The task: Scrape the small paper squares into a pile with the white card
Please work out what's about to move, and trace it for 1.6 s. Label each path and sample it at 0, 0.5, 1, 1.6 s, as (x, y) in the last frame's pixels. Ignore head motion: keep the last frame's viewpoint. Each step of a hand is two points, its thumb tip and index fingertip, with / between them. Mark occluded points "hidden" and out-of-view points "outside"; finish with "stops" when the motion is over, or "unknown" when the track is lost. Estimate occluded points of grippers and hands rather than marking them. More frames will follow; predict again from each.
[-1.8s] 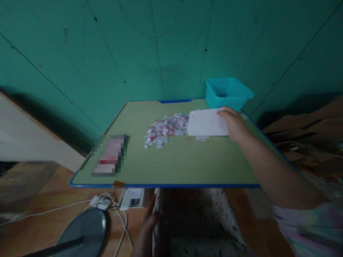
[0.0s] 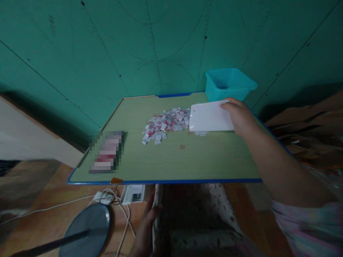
white card: (211, 117) (208, 121) (203, 125) (193, 132)
small pink paper square: hidden (188, 139) (188, 144) (186, 149)
right hand: (221, 106)/(221, 107) (216, 110)/(217, 111) (211, 115)/(212, 115) (202, 126)/(201, 125)

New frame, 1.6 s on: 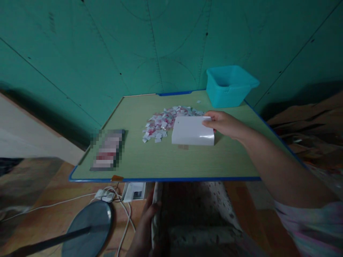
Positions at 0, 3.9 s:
white card: (193, 131) (217, 114)
right hand: (202, 124)/(202, 123) (229, 101)/(229, 104)

